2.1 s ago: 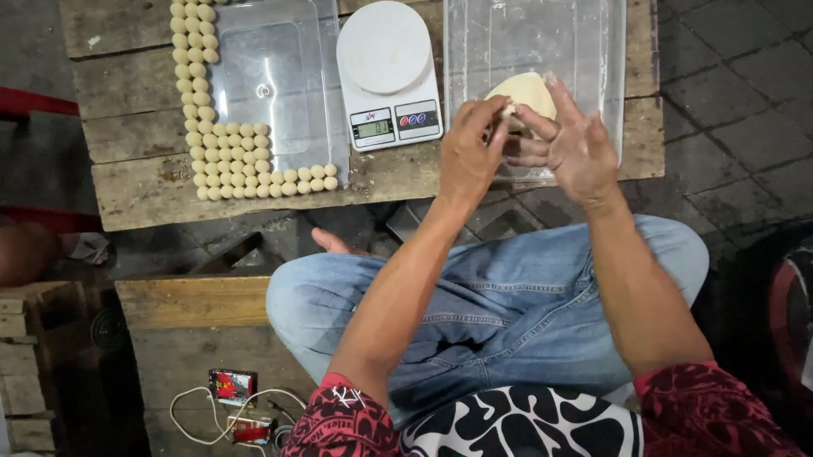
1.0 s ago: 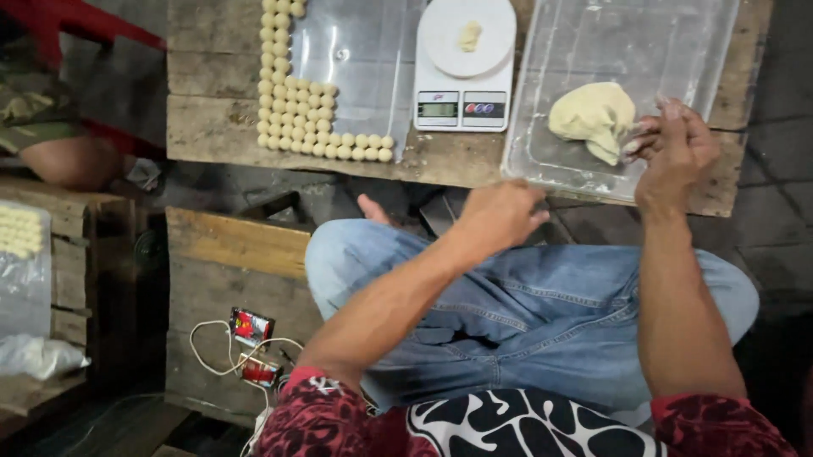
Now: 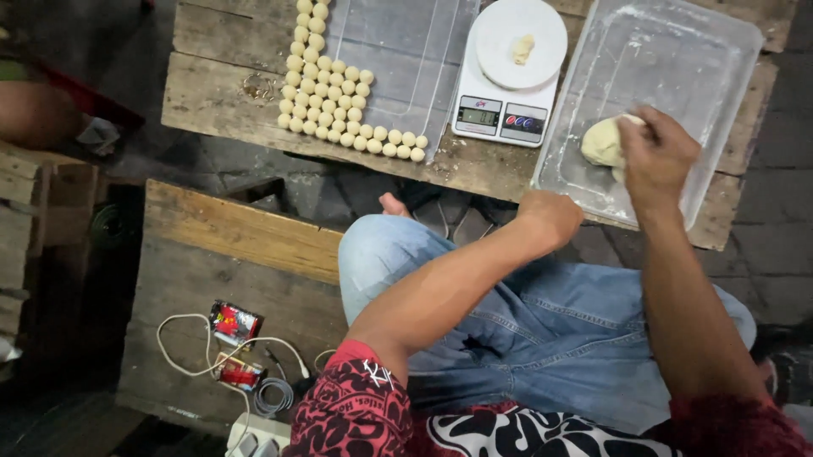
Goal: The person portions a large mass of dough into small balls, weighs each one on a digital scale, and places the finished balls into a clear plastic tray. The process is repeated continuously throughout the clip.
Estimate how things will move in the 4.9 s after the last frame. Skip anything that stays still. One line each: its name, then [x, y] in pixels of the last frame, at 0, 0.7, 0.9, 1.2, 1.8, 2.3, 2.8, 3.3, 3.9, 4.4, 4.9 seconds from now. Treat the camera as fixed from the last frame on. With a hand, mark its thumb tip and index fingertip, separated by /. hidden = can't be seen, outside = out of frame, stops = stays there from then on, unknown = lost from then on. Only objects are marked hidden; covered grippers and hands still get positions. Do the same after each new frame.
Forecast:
large pale dough mass: [610, 141] [645, 149] stops
left hand: [555, 225]/[563, 232] [558, 217]/[564, 219] [544, 205]/[560, 198] [553, 187]/[550, 199] [589, 91]/[555, 71] [626, 169]/[624, 183] [640, 192]/[633, 206] [599, 124]/[655, 146] [571, 161]/[590, 176] [577, 119]/[625, 133] [578, 170]/[605, 185]
right hand: [626, 120]/[635, 107] [521, 52]/[530, 42] [537, 38]/[533, 41] [523, 49]/[528, 40] [586, 101]/[574, 107] [604, 201]/[604, 195] [660, 190]/[676, 140] [557, 222]/[586, 151] [600, 182]/[638, 105] [522, 222]/[548, 140] [597, 165]/[637, 84]

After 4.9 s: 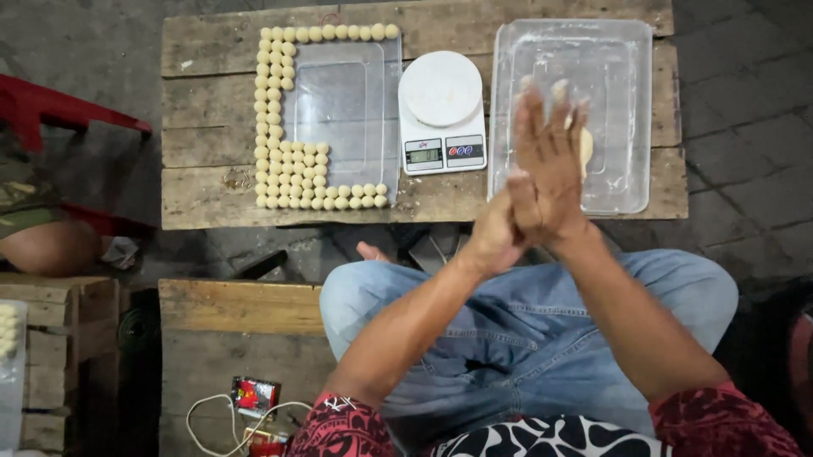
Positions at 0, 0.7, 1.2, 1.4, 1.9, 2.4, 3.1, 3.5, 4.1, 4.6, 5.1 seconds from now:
small pale dough ball: hidden hidden hidden hidden hidden [351, 123] hidden hidden hidden [376, 186] [376, 186]
left hand: [512, 181]/[540, 187] [527, 180]/[538, 175] [488, 137]/[525, 127] [520, 211]/[530, 187] [514, 169]/[519, 176] [364, 126]/[359, 112] [325, 188]/[336, 180] [335, 180]/[339, 176] [409, 188]/[406, 160] [547, 239]/[554, 201] [559, 214]/[567, 194]
right hand: [506, 175]/[514, 104] [509, 172]/[516, 96] [486, 181]/[505, 117] [497, 184]/[515, 117] [548, 150]/[570, 97] [640, 178]/[645, 162] [626, 170]/[623, 157] [627, 169]/[620, 158] [600, 175]/[609, 164] [567, 182]/[593, 171] [578, 179]/[591, 167]

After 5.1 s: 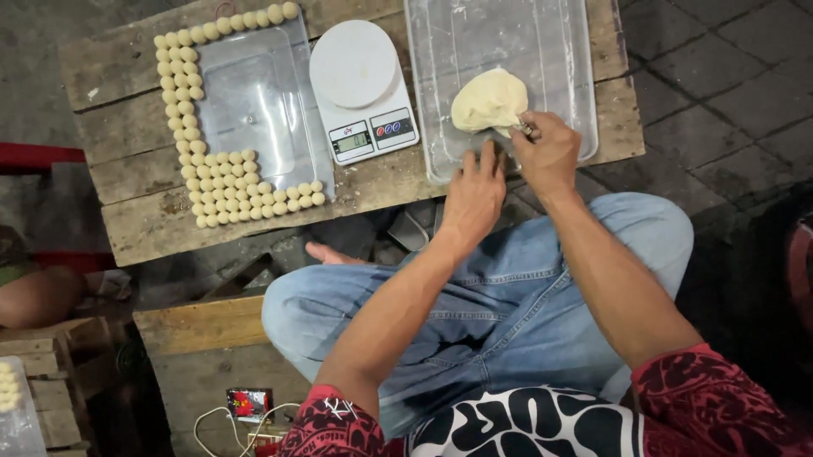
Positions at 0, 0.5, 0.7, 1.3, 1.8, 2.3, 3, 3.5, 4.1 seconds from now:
small pale dough ball: hidden hidden [527, 122] [543, 104] [520, 115] [516, 122] [484, 111] [382, 71] [360, 79]
left hand: [496, 176]/[499, 152] [499, 140]/[520, 107] [495, 150]/[519, 113] [504, 158]/[508, 116] [501, 135]/[499, 121] [510, 129]/[500, 95] [479, 115]/[477, 99] [382, 78]/[371, 65] [356, 86]/[345, 63]
right hand: [514, 131]/[525, 117] [515, 122]/[526, 114] [525, 125]/[532, 115] [548, 112]/[554, 99] [549, 110]/[537, 103] [523, 121]/[538, 108] [512, 129]/[536, 90] [522, 114]/[532, 91] [530, 109]/[532, 94]

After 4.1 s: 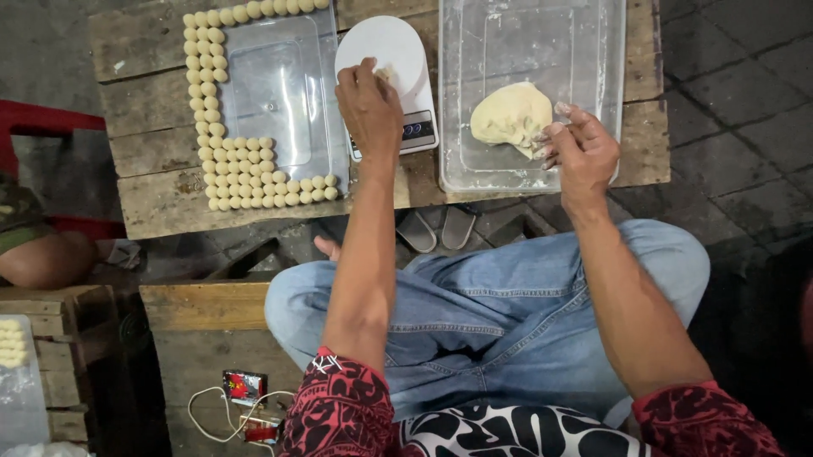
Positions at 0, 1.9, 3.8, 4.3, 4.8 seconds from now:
large pale dough mass: [512, 117] [489, 50] [536, 37] [520, 111] [520, 86]
left hand: [380, 84]/[372, 60] [507, 217]/[505, 182] [507, 216]/[506, 182] [523, 227]/[516, 192] [507, 214]/[506, 183]
right hand: [555, 125]/[559, 109] [474, 27]/[506, 34] [504, 39]/[526, 15] [470, 175]/[501, 142] [475, 118]/[488, 71]

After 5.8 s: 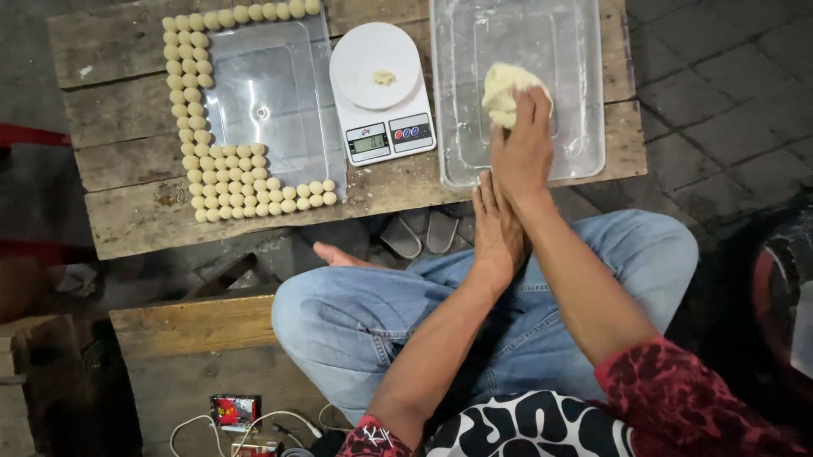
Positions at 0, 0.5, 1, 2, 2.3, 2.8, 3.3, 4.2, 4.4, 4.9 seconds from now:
large pale dough mass: [514, 95] [501, 118] [527, 123] [515, 75] [504, 100] [500, 107] [505, 101] stops
left hand: [521, 218]/[516, 179] [516, 208]/[512, 178] [512, 210]/[511, 177] [513, 211]/[509, 176] [513, 219]/[509, 187] [510, 209]/[509, 178] [526, 229]/[510, 178] [552, 240]/[553, 228] [475, 159]/[482, 145] [379, 74]/[372, 58]
right hand: [498, 127]/[517, 94] [488, 130]/[493, 104] [530, 139]/[532, 103] [477, 48]/[509, 22] [460, 129]/[489, 78] [498, 129]/[508, 95] [502, 100]/[506, 83] [605, 125]/[597, 136] [594, 57]/[586, 54] [516, 44]/[516, 42]

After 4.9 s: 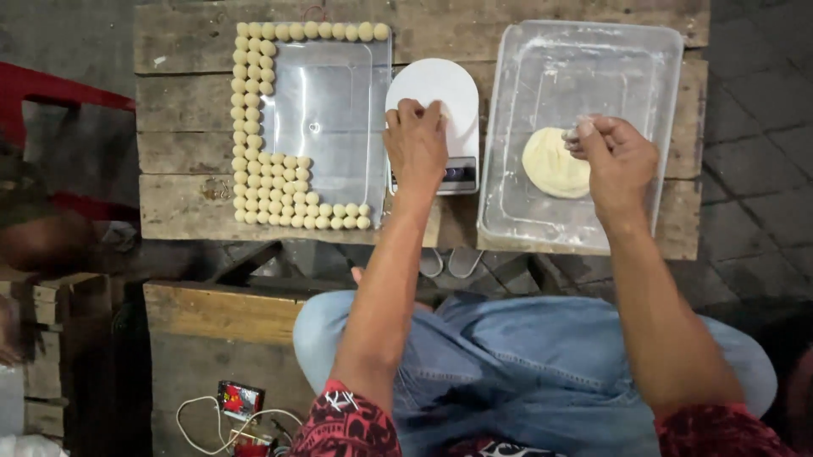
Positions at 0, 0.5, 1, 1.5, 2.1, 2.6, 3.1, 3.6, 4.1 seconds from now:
small pale dough ball: [441, 116] [532, 149] [535, 154] [493, 136] [445, 116] [439, 120] stops
left hand: [438, 124]/[434, 108] [528, 153]/[526, 136] [537, 161]/[533, 144] [530, 147]/[545, 131] [448, 119]/[450, 102] [513, 141]/[529, 118] [543, 210]/[571, 179] [534, 209]/[569, 177] [535, 211]/[568, 177]
right hand: [586, 127]/[586, 123] [544, 157]/[550, 139] [545, 157]/[549, 149] [535, 163]/[541, 152] [584, 183]/[589, 159] [579, 184]/[592, 168] [583, 180]/[594, 170] [591, 186]/[598, 162] [578, 176]/[591, 164]

